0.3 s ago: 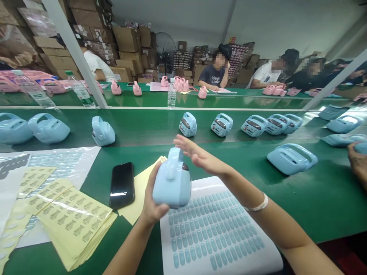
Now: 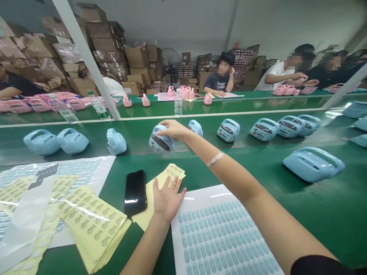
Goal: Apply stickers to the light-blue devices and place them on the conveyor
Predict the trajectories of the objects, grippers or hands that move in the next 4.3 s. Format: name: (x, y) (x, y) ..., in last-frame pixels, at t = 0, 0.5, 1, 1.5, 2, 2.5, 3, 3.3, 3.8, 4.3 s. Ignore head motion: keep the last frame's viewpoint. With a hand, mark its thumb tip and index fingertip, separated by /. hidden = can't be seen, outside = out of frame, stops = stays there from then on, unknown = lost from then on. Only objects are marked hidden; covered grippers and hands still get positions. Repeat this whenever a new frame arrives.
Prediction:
light-blue Mickey speaker with handle: (196, 128) (189, 133) (201, 191) (197, 182) (199, 185) (203, 203) (203, 200) (201, 198) (196, 174) (196, 192)
left hand: (155, 176)/(169, 174) (163, 177)/(167, 175) (179, 183)/(184, 177) (176, 180)/(186, 176) (174, 181)/(185, 176) (173, 194)/(193, 193) (175, 192)/(191, 192) (177, 188)/(188, 188) (194, 200)/(175, 167) (204, 210)/(189, 180)
right hand: (157, 133)/(157, 131) (181, 128)/(184, 122) (194, 161)/(185, 160) (234, 264)/(232, 255) (230, 252)/(228, 255) (224, 204)/(226, 207) (222, 202)/(219, 203) (225, 204)/(214, 199) (230, 184)/(199, 162) (210, 189)/(211, 181)

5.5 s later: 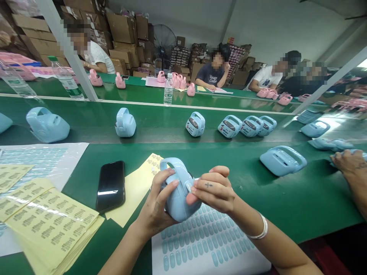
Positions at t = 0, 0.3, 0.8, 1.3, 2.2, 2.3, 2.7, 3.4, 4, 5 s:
light-blue Mickey speaker with handle: (180, 191) (179, 190) (177, 189) (107, 167) (112, 172) (112, 173) (112, 172) (103, 175) (95, 172) (122, 135)
left hand: (186, 205)/(181, 182) (182, 202)/(179, 181) (182, 206)/(170, 177) (91, 165)/(106, 155) (104, 174)/(116, 155) (106, 175)/(115, 156) (112, 172)/(108, 161) (108, 167)/(114, 156) (87, 175)/(111, 154) (108, 166)/(116, 162)
right hand: (190, 196)/(193, 193) (187, 200)/(193, 192) (197, 212)/(170, 156) (155, 166)/(153, 166) (134, 167)/(139, 168) (133, 167)/(139, 167) (135, 165)/(137, 169) (149, 158)/(151, 158) (144, 149)/(146, 151) (135, 122)/(136, 122)

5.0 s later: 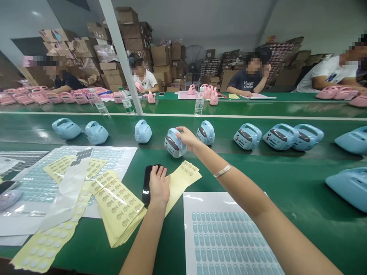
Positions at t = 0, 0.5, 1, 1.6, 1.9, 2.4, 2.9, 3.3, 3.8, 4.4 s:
light-blue Mickey speaker with handle: (175, 144) (181, 136) stops
light-blue Mickey speaker with handle: (205, 134) (202, 135) (183, 183) (162, 161) (165, 160) (173, 162) (170, 162) (159, 163) (163, 161) (185, 172)
left hand: (154, 166)/(159, 164) (165, 166)/(163, 165) (162, 180)/(175, 163) (145, 165)/(154, 157) (145, 164)/(158, 157) (152, 164)/(166, 158) (153, 166)/(168, 159) (134, 169)/(155, 155) (131, 172)/(149, 152) (140, 170)/(153, 153)
right hand: (174, 132)/(174, 132) (200, 129)/(202, 123) (179, 153)/(171, 155) (180, 167)/(181, 166) (187, 164)/(191, 166) (178, 163)/(179, 164) (179, 170)/(178, 173) (190, 161)/(192, 163) (190, 169)/(190, 171) (218, 265)/(209, 240)

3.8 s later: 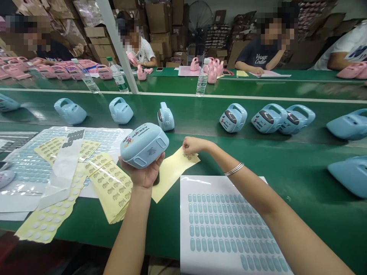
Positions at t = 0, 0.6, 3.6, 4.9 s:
light-blue Mickey speaker with handle: (144, 145) (160, 142) (193, 176) (200, 169)
left hand: (119, 156)/(141, 135) (131, 154)/(147, 136) (171, 164)/(191, 156) (210, 184)/(189, 156)
right hand: (187, 153)/(188, 155) (210, 241)/(203, 220) (239, 184)/(229, 181) (214, 183)/(215, 185)

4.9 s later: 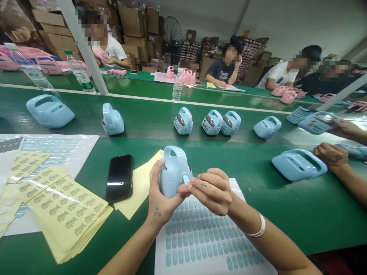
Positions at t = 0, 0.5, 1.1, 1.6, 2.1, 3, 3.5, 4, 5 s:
light-blue Mickey speaker with handle: (175, 174) (175, 174) (176, 174) (149, 145) (150, 117) (154, 120) stops
light-blue Mickey speaker with handle: (183, 121) (183, 121) (183, 121) (183, 121) (183, 121) (148, 157) (146, 155) (155, 168) (175, 201)
left hand: (185, 188)/(164, 162) (185, 189)/(165, 162) (185, 190)/(167, 161) (126, 160)/(155, 154) (136, 158)/(144, 157) (155, 160)/(169, 155) (158, 162)/(172, 159) unknown
right hand: (188, 186)/(189, 188) (185, 188)/(186, 192) (180, 195)/(180, 144) (149, 115)/(155, 125) (151, 112)/(156, 109) (222, 254)/(221, 241) (234, 256)/(229, 255) (225, 206)/(228, 211) (220, 203)/(216, 207)

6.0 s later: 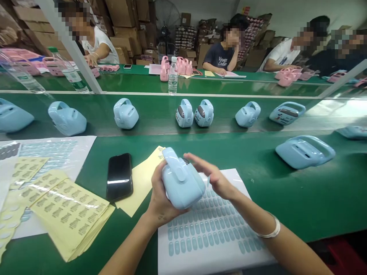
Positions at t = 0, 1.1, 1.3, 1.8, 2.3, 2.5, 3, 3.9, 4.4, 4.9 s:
light-blue Mickey speaker with handle: (182, 180) (187, 185) (185, 184) (119, 158) (123, 158) (126, 158) (133, 159) (126, 159) (122, 157) (130, 110)
left hand: (193, 205)/(162, 163) (192, 198)/(181, 172) (192, 197)/(181, 171) (108, 165)/(117, 147) (104, 158)/(117, 149) (97, 161)/(119, 149) (106, 171)/(124, 151) (110, 165)/(102, 153) (125, 156)/(101, 154) (136, 123)/(134, 105)
right hand: (218, 183)/(187, 156) (193, 195)/(199, 192) (191, 193)/(197, 190) (173, 159)/(167, 157) (162, 161)/(163, 160) (156, 156)/(160, 157) (137, 161)/(140, 162) (165, 157)/(165, 158) (168, 162)/(172, 160) (166, 161)/(169, 161)

